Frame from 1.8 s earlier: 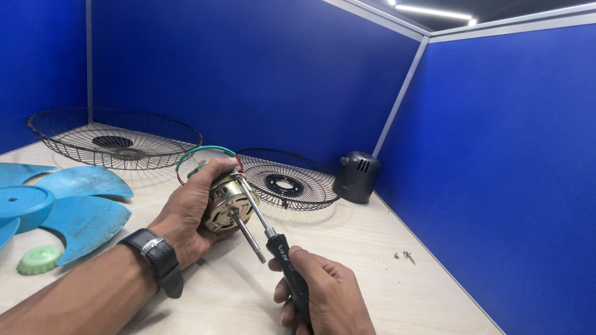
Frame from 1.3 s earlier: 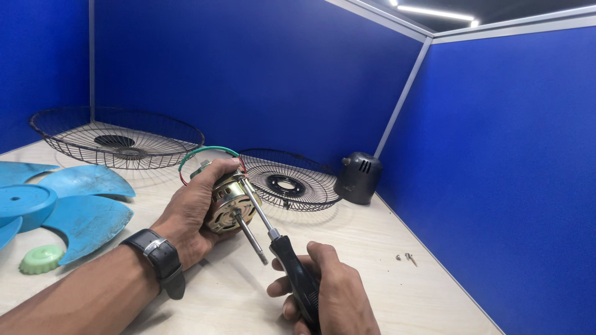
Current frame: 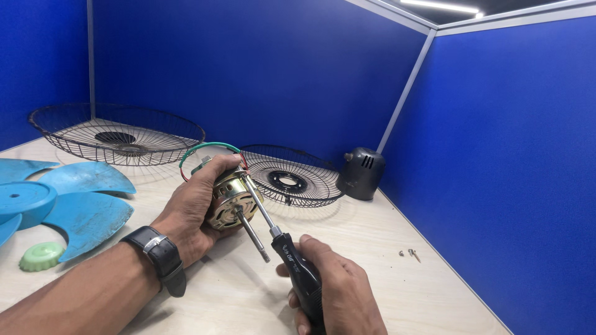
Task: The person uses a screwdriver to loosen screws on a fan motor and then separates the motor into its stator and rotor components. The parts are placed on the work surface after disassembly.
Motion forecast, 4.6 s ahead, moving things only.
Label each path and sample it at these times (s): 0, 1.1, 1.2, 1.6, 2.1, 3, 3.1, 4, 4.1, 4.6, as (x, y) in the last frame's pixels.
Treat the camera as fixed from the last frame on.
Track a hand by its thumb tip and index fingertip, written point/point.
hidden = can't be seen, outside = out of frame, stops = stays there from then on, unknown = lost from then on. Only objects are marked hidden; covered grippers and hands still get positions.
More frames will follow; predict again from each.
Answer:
right hand: (309, 239)/(293, 267) (280, 271)/(295, 249) (285, 251)/(294, 249) (307, 248)/(285, 264) (277, 258)/(285, 252) (321, 240)/(299, 257) (319, 245)/(296, 256) (299, 247)/(292, 254) (286, 261)/(294, 255) (300, 242)/(292, 258)

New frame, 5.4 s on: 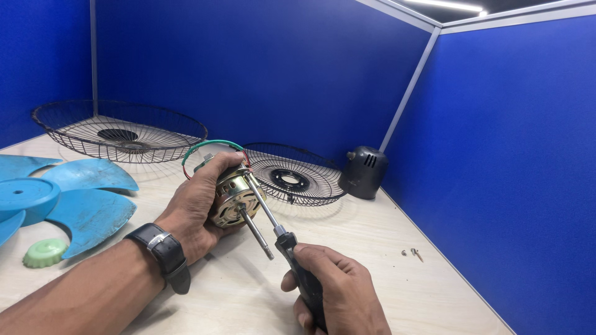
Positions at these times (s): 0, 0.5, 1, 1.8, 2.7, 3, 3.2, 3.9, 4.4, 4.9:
right hand: (300, 242)/(292, 259) (290, 246)/(289, 253) (293, 246)/(293, 252) (300, 240)/(279, 264) (302, 242)/(292, 269) (313, 234)/(285, 265) (302, 241)/(284, 262) (302, 239)/(286, 259) (313, 237)/(282, 265) (303, 245)/(294, 255)

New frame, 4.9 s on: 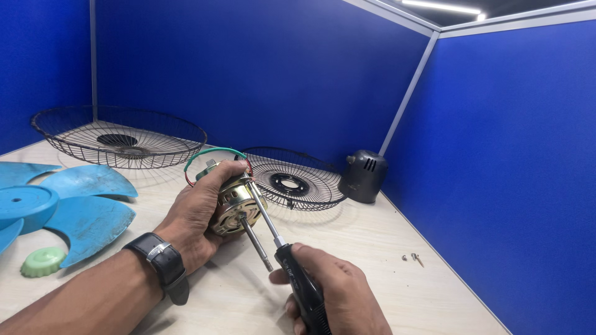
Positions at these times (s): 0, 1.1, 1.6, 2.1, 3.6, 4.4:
metal fan motor: (235, 207) (235, 206) (235, 205) (236, 203) (234, 201) (209, 195)
black-handled screwdriver: (286, 255) (285, 254) (287, 255) (297, 250) (279, 235) (292, 255)
left hand: (241, 166)/(239, 180) (241, 166)/(237, 181) (239, 166)/(237, 179) (233, 165)/(234, 180) (244, 166)/(242, 174) (224, 163)/(218, 174)
right hand: (303, 251)/(294, 260) (313, 239)/(286, 263) (305, 247)/(289, 259) (307, 225)/(289, 247) (253, 236)/(263, 241) (283, 273)/(293, 258)

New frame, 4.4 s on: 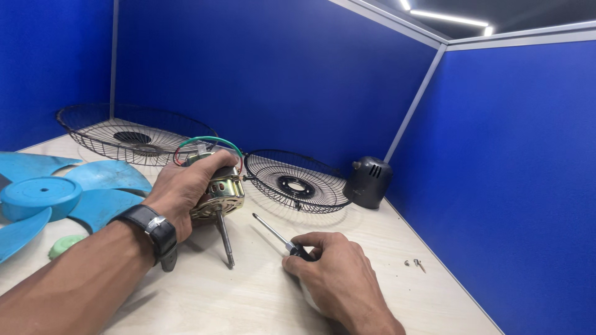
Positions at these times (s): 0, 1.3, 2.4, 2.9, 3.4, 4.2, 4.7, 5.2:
metal fan motor: (219, 189) (205, 188) (230, 198) (244, 204) (273, 216) (375, 232) (401, 236) (413, 240)
black-handled screwdriver: (297, 251) (319, 271) stops
short gray metal screw: hidden hidden (267, 211) (302, 214) (394, 261) (427, 284) (434, 283) (436, 287)
left hand: (234, 159)/(229, 170) (217, 152)/(213, 163) (238, 160)/(238, 170) (249, 167)/(246, 177) (278, 182)/(277, 190) (397, 198)/(387, 208) (428, 210)/(411, 210) (440, 216)/(423, 214)
right hand: (288, 267)/(298, 254) (232, 246)/(218, 238) (281, 208)/(284, 190) (316, 215)/(315, 201) (402, 266)/(402, 256) (436, 284)/(437, 277) (445, 282)/(446, 281) (450, 283)/(451, 282)

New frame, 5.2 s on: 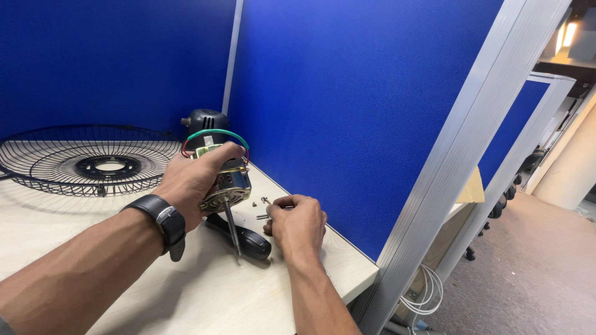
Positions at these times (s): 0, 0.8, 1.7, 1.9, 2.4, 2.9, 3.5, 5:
metal fan motor: (224, 183) (151, 193) (137, 201) (157, 199) (203, 192) (202, 193) (118, 186) (25, 188)
short gray metal screw: (263, 217) hidden (249, 210) stops
left hand: (239, 152)/(230, 155) (158, 149)/(169, 167) (150, 153)/(156, 174) (174, 158)/(180, 174) (234, 155)/(221, 179) (228, 153)/(218, 175) (108, 129)/(133, 157) (1, 162)/(55, 195)
right hand: (272, 209)/(275, 207) (174, 159)/(170, 156) (165, 161)/(161, 168) (198, 166)/(198, 178) (275, 201)/(274, 202) (272, 200)/(272, 201) (129, 197)/(178, 173) (23, 255)/(81, 145)

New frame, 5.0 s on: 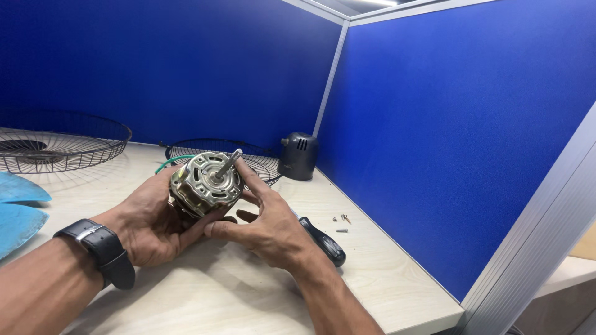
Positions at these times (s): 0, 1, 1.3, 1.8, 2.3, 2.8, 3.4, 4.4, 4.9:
metal fan motor: (207, 184) (210, 185) (219, 179) (218, 192) (226, 184) (196, 176) (193, 185) (196, 201) (203, 200)
left hand: (194, 164)/(219, 193) (198, 162)/(219, 196) (192, 158)/(228, 205) (174, 128)/(145, 146) (244, 228)/(209, 151) (221, 201)/(188, 153) (207, 213)/(203, 157) (204, 232)/(191, 175) (198, 228)/(194, 163)
right hand: (208, 235)/(241, 156) (188, 233)/(230, 150) (202, 222)/(240, 156) (219, 196)/(228, 198) (233, 178)/(221, 197) (243, 169)/(214, 194) (235, 223)/(254, 172) (209, 245)/(228, 179) (204, 248)/(222, 175)

